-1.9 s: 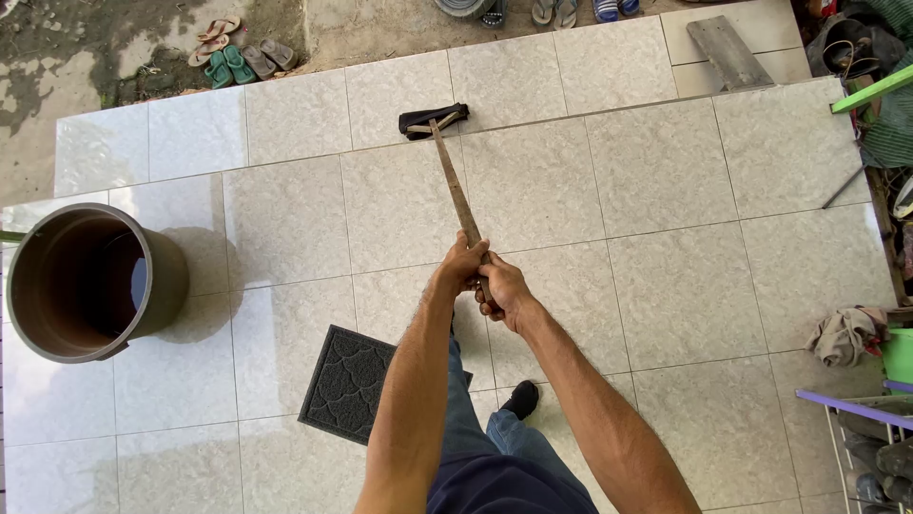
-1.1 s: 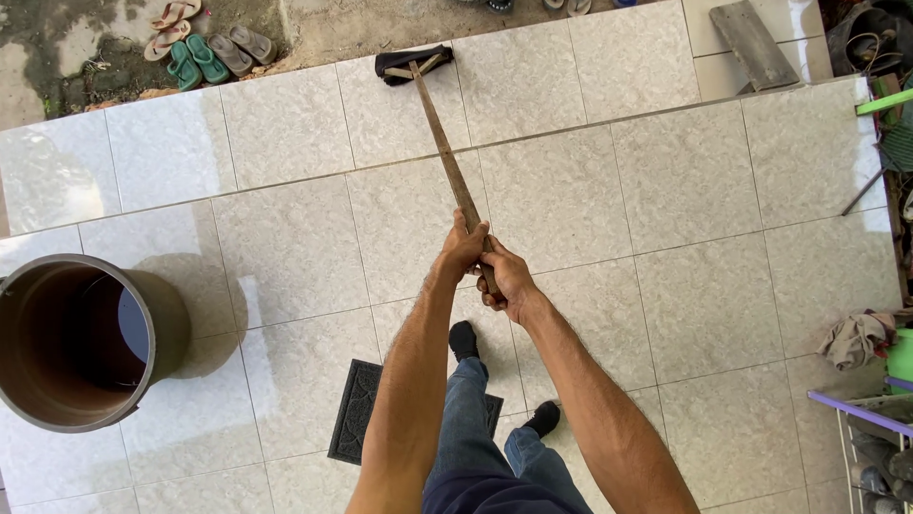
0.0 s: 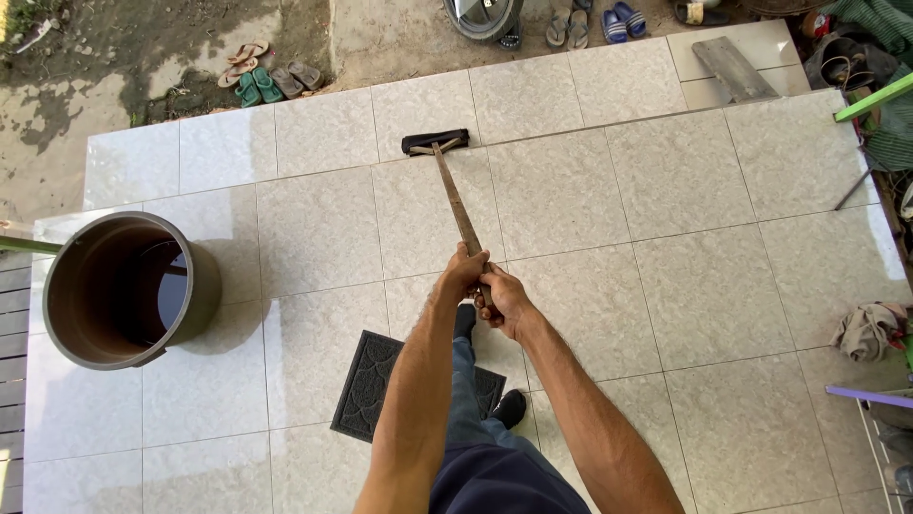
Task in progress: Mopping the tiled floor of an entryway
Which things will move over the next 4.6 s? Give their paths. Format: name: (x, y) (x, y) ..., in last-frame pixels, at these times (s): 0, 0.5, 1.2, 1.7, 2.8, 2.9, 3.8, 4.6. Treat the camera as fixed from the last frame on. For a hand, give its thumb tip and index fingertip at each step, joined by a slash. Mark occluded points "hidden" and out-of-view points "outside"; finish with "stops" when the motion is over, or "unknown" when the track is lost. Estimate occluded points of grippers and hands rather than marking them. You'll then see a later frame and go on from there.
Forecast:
wooden-handled mop with black cloth head: (459, 214) (436, 183) (399, 111) (394, 125) (392, 218) (392, 209) (341, 140) (341, 167)
left hand: (495, 253)/(471, 244) (470, 220)/(458, 221) (427, 146)/(418, 151) (421, 164)/(413, 167) (422, 246)/(422, 250) (420, 237)/(419, 239) (361, 181)/(362, 183) (355, 217)/(357, 213)
right hand: (483, 275)/(488, 260) (454, 241)/(449, 228) (412, 166)/(410, 154) (403, 185)/(400, 173) (403, 266)/(407, 250) (402, 255)/(409, 240) (343, 197)/(362, 186) (345, 237)/(364, 223)

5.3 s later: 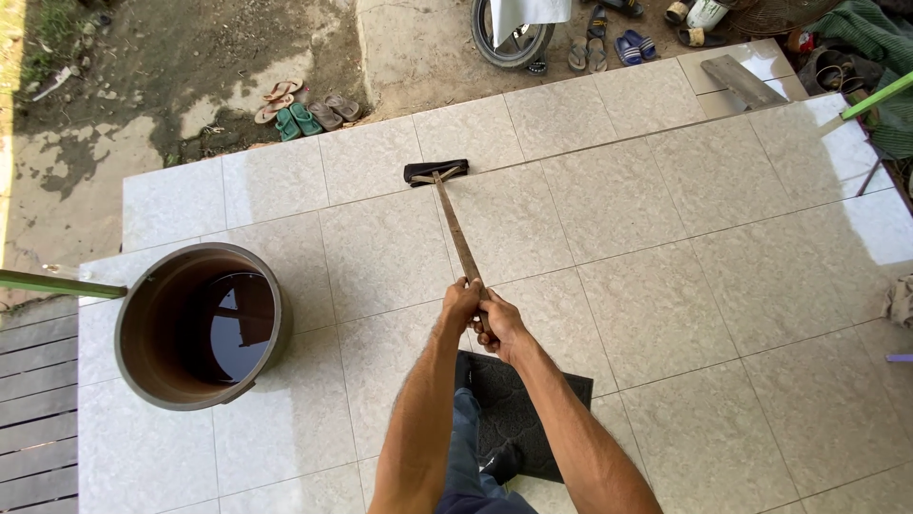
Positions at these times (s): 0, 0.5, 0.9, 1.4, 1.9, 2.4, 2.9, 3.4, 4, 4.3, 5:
wooden-handled mop with black cloth head: (458, 238) (457, 228) (453, 190) (457, 162) (474, 148) (479, 182) (495, 220) (515, 216) (502, 177) (482, 153) (494, 171)
left hand: (488, 280)/(475, 280) (492, 263)/(467, 260) (482, 226)/(464, 224) (484, 195)/(463, 201) (501, 182)/(477, 185) (508, 221)/(480, 219) (531, 253)/(501, 250) (534, 246)/(507, 240) (527, 216)/(505, 211) (498, 196)/(481, 193) (508, 210)/(488, 207)
right hand: (481, 301)/(487, 285) (479, 287)/(481, 272) (472, 241)/(477, 229) (478, 207)/(478, 199) (503, 189)/(498, 183) (510, 230)/(509, 222) (541, 273)/(536, 264) (538, 263)/(529, 257) (524, 226)/(525, 219) (498, 201)/(502, 198) (510, 225)/(513, 222)

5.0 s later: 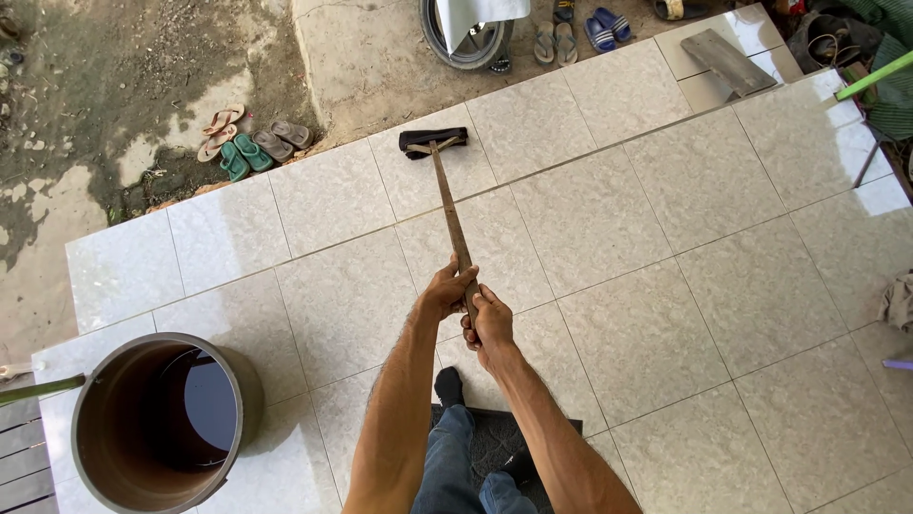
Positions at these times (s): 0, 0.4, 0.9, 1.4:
wooden-handled mop with black cloth head: (455, 226) (490, 276) (509, 265) (509, 211)
left hand: (475, 266)/(456, 257) (509, 306)/(484, 292) (525, 290)/(501, 277) (532, 248)/(506, 238)
right hand: (476, 295)/(481, 284) (514, 342)/(506, 326) (525, 325)/(519, 322) (534, 273)/(528, 268)

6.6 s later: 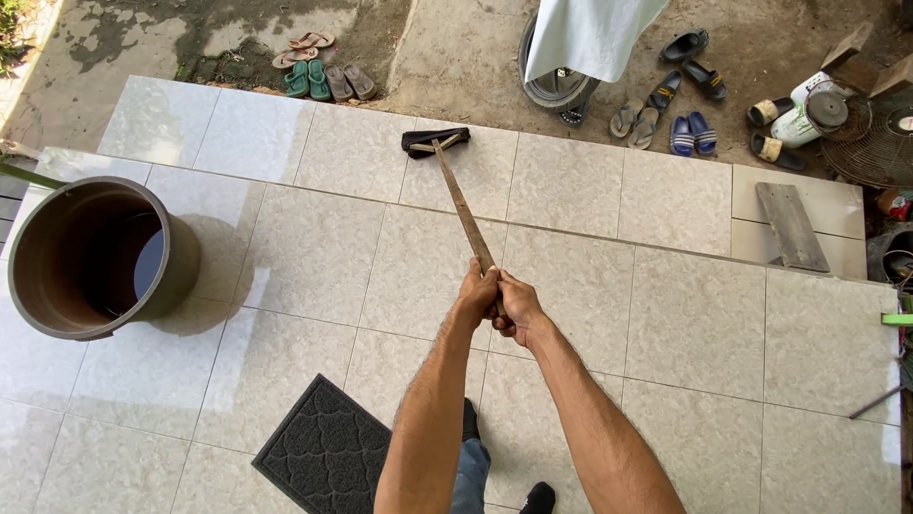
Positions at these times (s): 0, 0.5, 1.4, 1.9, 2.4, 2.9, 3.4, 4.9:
wooden-handled mop with black cloth head: (465, 214) (469, 247) (450, 262) (418, 205) (425, 219) (443, 250) (433, 227) (387, 241)
left hand: (504, 269)/(487, 255) (505, 304)/(488, 290) (508, 316)/(485, 302) (463, 258)/(447, 248) (467, 279)/(453, 267) (491, 306)/(471, 293) (486, 279)/(465, 270) (437, 296)/(419, 286)
right hand: (500, 285)/(495, 265) (506, 323)/(504, 300) (507, 334)/(500, 309) (465, 278)/(462, 258) (470, 296)/(469, 278) (495, 321)/(493, 302) (489, 296)/(484, 279) (442, 311)/(439, 294)

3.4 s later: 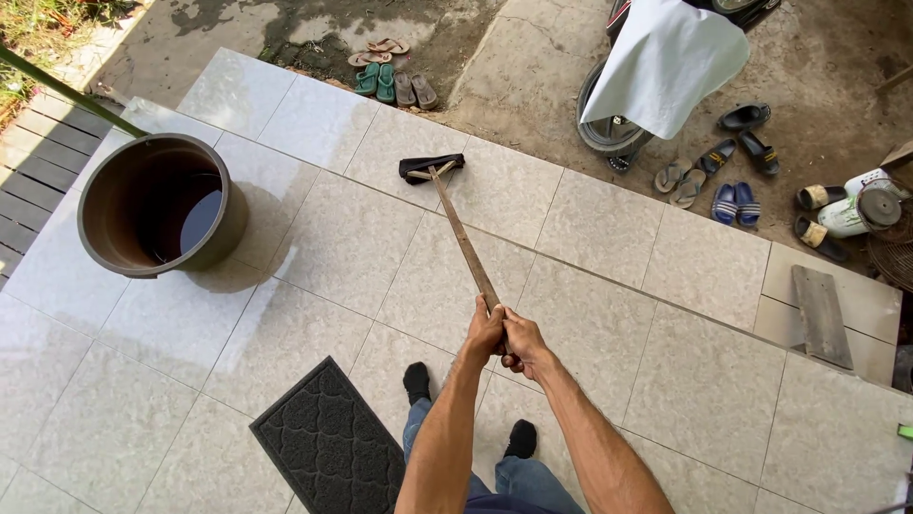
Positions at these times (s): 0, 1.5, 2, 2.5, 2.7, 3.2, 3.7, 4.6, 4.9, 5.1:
wooden-handled mop with black cloth head: (466, 247) (420, 251) (414, 249) (384, 203) (375, 188) (371, 158) (341, 152) (339, 214) (351, 260) (353, 271)
left hand: (507, 307)/(488, 294) (456, 312)/(441, 299) (457, 307)/(441, 294) (421, 248)/(409, 241) (408, 233)/(398, 228) (405, 199)/(396, 197) (364, 203)/(360, 201) (355, 262)/(357, 258) (367, 302)/(372, 295) (365, 314)/(371, 310)
right hand: (506, 324)/(505, 306) (458, 328)/(458, 311) (456, 321)/(456, 303) (419, 264)/(418, 251) (405, 249)/(403, 237) (401, 212)/(402, 204) (353, 212)/(363, 206) (324, 278)/(318, 279) (325, 323)/(319, 326) (317, 338)/(331, 335)

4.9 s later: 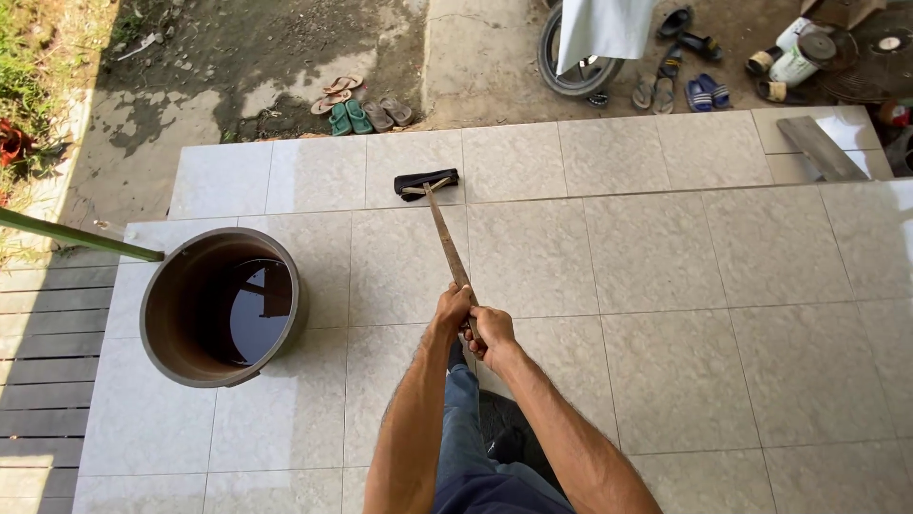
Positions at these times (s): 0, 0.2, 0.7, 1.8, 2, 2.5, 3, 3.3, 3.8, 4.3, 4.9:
wooden-handled mop with black cloth head: (449, 250) (458, 258) (446, 228) (450, 211) (467, 235) (499, 266) (496, 229) (485, 201) (490, 207) (527, 251) (545, 230)
left hand: (472, 284)/(465, 281) (477, 295)/(472, 293) (463, 272)/(460, 271) (474, 262)/(465, 256) (486, 284)/(477, 277) (510, 306)/(498, 296) (499, 275)/(487, 266) (496, 252)/(483, 248) (517, 258)/(498, 249) (551, 290)/(526, 276) (559, 267)/(534, 254)
right hand: (471, 306)/(466, 311) (476, 319)/(477, 316) (457, 289)/(467, 279) (475, 282)/(478, 275) (487, 307)/(489, 300) (515, 328)/(513, 319) (504, 292)/(505, 283) (490, 264)/(491, 256) (509, 276)/(506, 268) (545, 303)/(538, 301) (553, 283)/(546, 281)

